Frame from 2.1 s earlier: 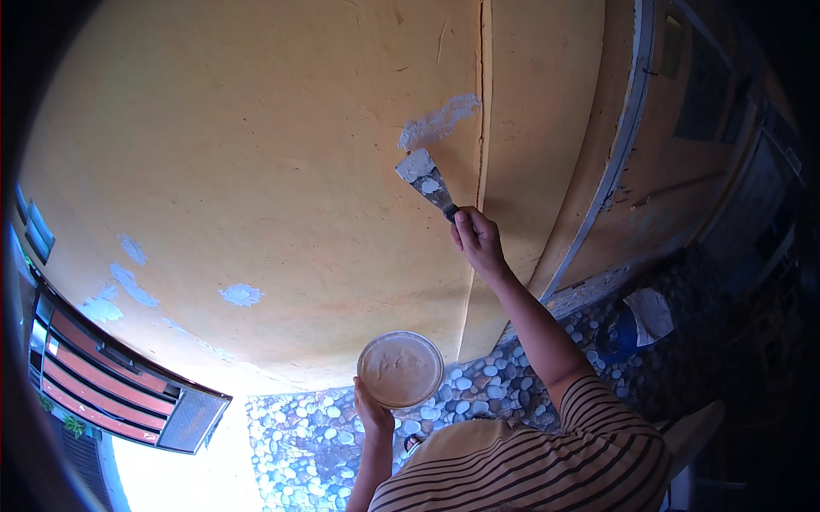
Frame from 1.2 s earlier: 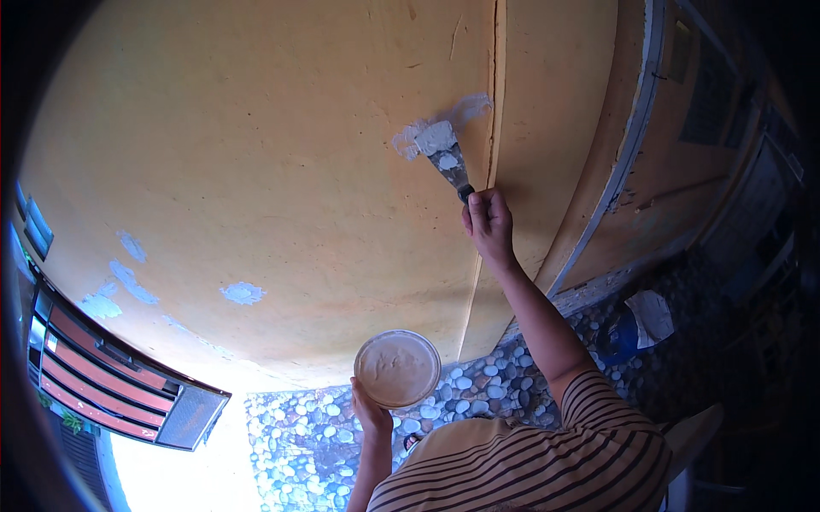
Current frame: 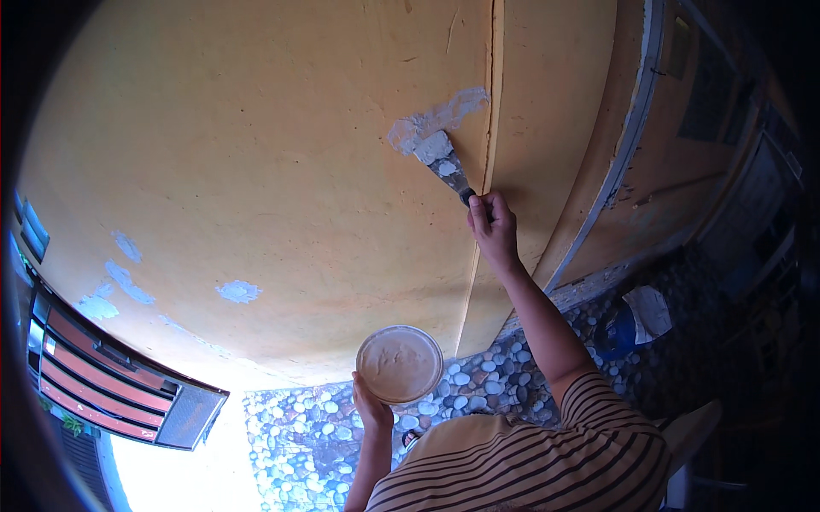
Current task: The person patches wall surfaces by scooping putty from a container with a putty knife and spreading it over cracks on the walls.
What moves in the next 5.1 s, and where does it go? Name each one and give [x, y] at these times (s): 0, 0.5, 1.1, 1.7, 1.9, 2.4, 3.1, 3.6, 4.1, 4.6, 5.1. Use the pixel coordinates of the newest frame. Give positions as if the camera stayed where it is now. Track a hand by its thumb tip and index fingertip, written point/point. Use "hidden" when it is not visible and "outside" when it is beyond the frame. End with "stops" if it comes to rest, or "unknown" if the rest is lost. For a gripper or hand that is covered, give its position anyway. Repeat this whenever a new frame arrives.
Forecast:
black-handled putty knife: [448, 170] [449, 167] [449, 174] [417, 152] [417, 151] [432, 153] [425, 147] [431, 195] [446, 175] [440, 189] [442, 198]
right hand: [473, 199]/[477, 211] [471, 197]/[475, 209] [464, 201]/[468, 215] [434, 189]/[439, 204] [435, 189]/[441, 205] [448, 199]/[450, 203] [442, 197]/[446, 204] [448, 234]/[456, 235] [464, 216]/[467, 224] [456, 222]/[460, 226] [464, 233]/[465, 239]

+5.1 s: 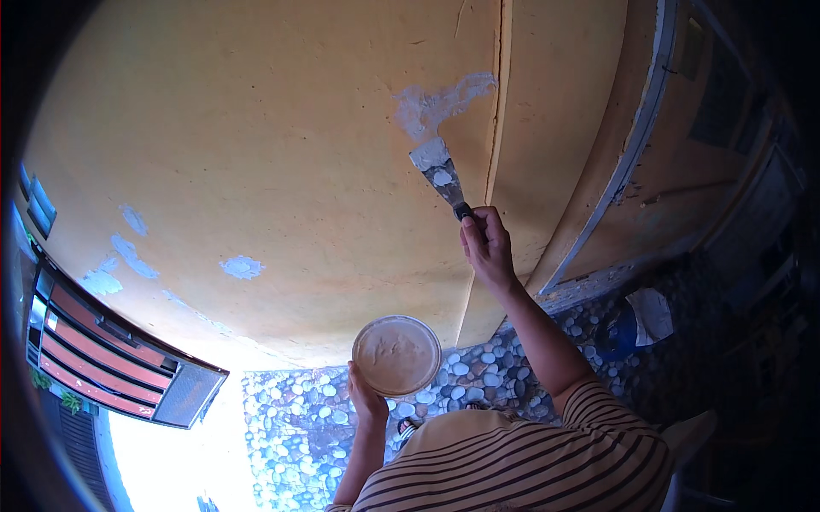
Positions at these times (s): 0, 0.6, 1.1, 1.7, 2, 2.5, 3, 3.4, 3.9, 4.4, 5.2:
round plastic putty container: [396, 356] [397, 360] [399, 352] [399, 347] [400, 348] [404, 342] [407, 332] [405, 331] [398, 339] [399, 343] [401, 345]
black-handled putty knife: [445, 180] [443, 176] [437, 239] [425, 337] [422, 335] [427, 333] [430, 308] [465, 162] [464, 159] [444, 163] [442, 172]
left hand: [348, 365]/[368, 353] [349, 370]/[371, 359] [350, 362]/[369, 350] [350, 357]/[369, 346] [349, 357]/[368, 345] [354, 349]/[373, 338] [358, 339]/[373, 328] [352, 339]/[374, 327] [347, 347]/[367, 335] stops
right hand: [465, 217]/[467, 223] [458, 212]/[463, 218] [475, 271]/[473, 262] [461, 342]/[460, 333] [458, 343]/[457, 334] [463, 341]/[460, 338] [466, 324]/[460, 320] [490, 202]/[488, 191] [484, 201]/[484, 180] [470, 198]/[471, 177] [460, 207]/[465, 186]

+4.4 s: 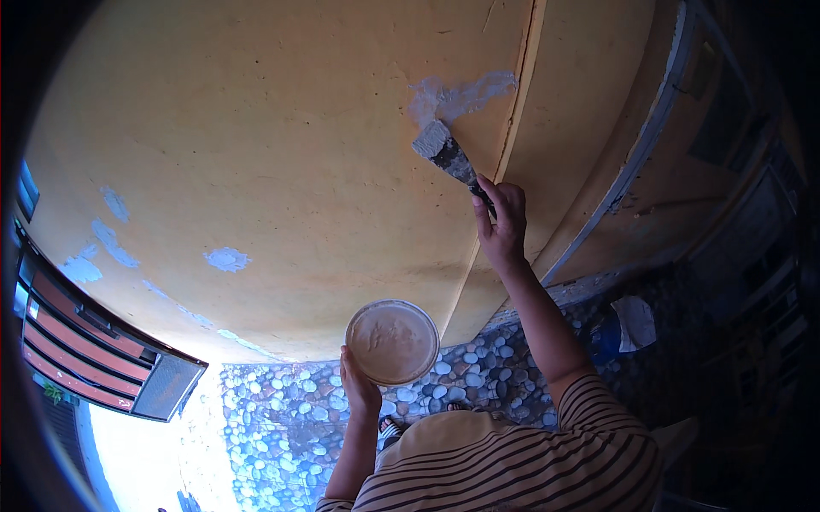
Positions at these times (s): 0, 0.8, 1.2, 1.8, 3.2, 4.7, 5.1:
black-handled putty knife: [452, 160] [450, 169] [460, 174] [482, 133] [465, 163] [492, 113] [491, 124]
right hand: [476, 199]/[481, 177] [465, 207]/[472, 186] [469, 214]/[479, 191] [484, 184]/[498, 162] [467, 207]/[476, 187] [487, 168]/[502, 151] [485, 176]/[499, 158]

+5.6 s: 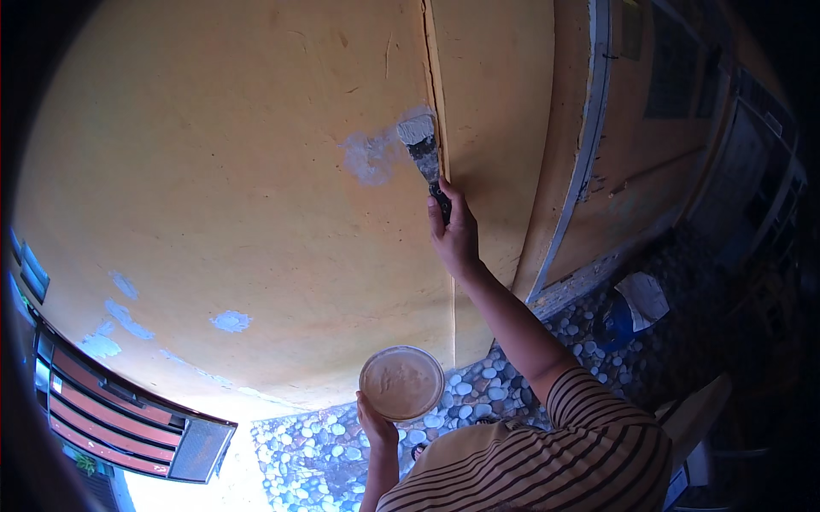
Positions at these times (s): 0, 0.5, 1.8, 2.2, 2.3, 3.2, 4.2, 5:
black-handled putty knife: [425, 157] [423, 145] [422, 154] [420, 164] [415, 150] [427, 163] [426, 164] [407, 208]
right hand: [429, 205]/[441, 184] [436, 183]/[420, 182] [435, 189]/[421, 206] [434, 198]/[419, 215] [434, 190]/[420, 207] [440, 200]/[432, 219] [440, 204]/[433, 225] [426, 243]/[425, 260]

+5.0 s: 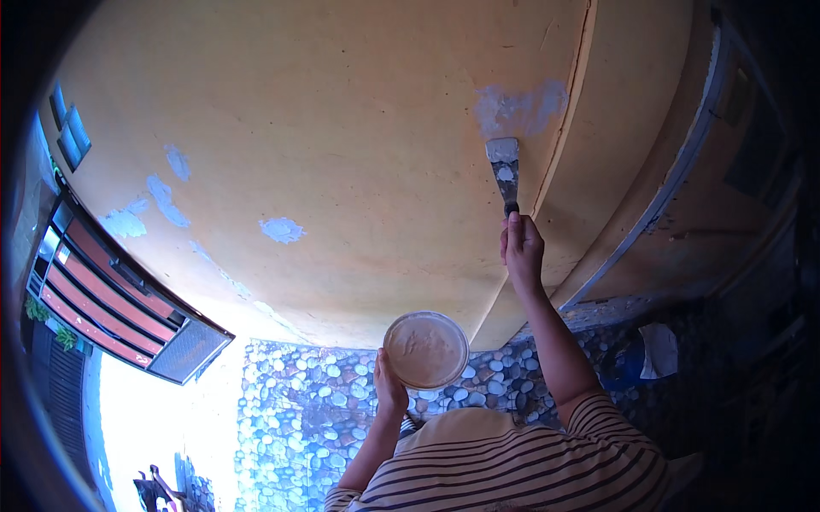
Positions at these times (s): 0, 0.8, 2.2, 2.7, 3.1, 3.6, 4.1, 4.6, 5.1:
round plastic putty container: [425, 351] [386, 373] [366, 483] [311, 497] [288, 503] [276, 502] [274, 499] [287, 498] [353, 494]
black-handled putty knife: [506, 177] [457, 315] [444, 468] [363, 504] outside outside [292, 511] outside [387, 505]
left hand: [380, 349]/[397, 341] [343, 371]/[361, 365] [320, 470]/[342, 464] [275, 487]/[295, 484] [257, 494]/[274, 492] [243, 492]/[261, 492] [244, 492]/[261, 492] [252, 485]/[272, 483] [316, 477]/[342, 474]
right hand: [514, 215]/[505, 231] [470, 343]/[470, 348] [448, 489]/[450, 490] outside outside outside outside outside outside

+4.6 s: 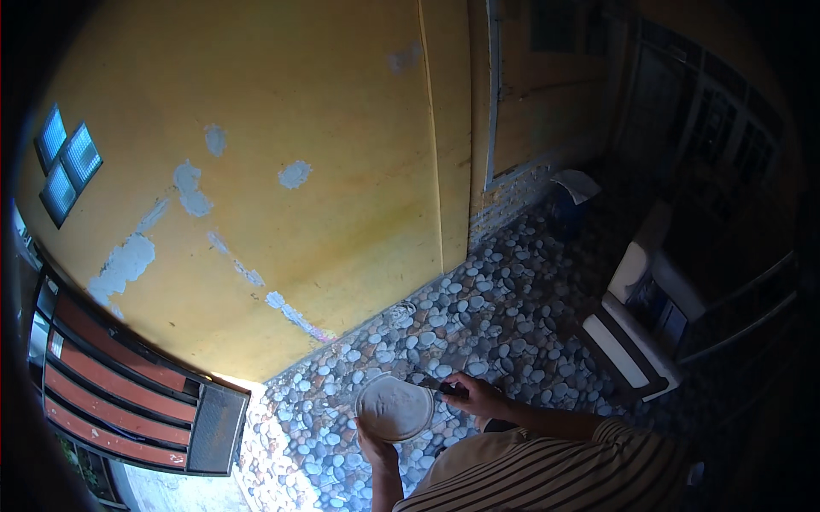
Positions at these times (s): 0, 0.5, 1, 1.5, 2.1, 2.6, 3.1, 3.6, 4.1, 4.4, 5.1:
round plastic putty container: [395, 408] [442, 335] [500, 279] [527, 252] [516, 205] [506, 184] [509, 175] [502, 184] [510, 174] [510, 177] [496, 193]
black-handled putty knife: [433, 384] [471, 309] [541, 233] [563, 236] [543, 187] [528, 167] [519, 157] [513, 153] [518, 158] [519, 164] [509, 165]
left hand: [355, 420]/[371, 406] [403, 332]/[420, 325] [468, 266]/[481, 268] [499, 236]/[510, 243] [489, 193]/[499, 202] [482, 178]/[490, 186] [493, 172]/[494, 179] [484, 183]/[487, 188] [493, 170]/[495, 177] [494, 174]/[495, 181] [476, 192]/[481, 194]
right hand: [444, 400]/[446, 382] [487, 334]/[490, 322] [549, 258]/[552, 253] [568, 254]/[572, 252] [550, 198]/[553, 198] [540, 176]/[540, 176] [534, 166]/[532, 166] [530, 162]/[527, 162] [534, 166]/[531, 166] [535, 172]/[532, 172] [528, 172]/[523, 169]

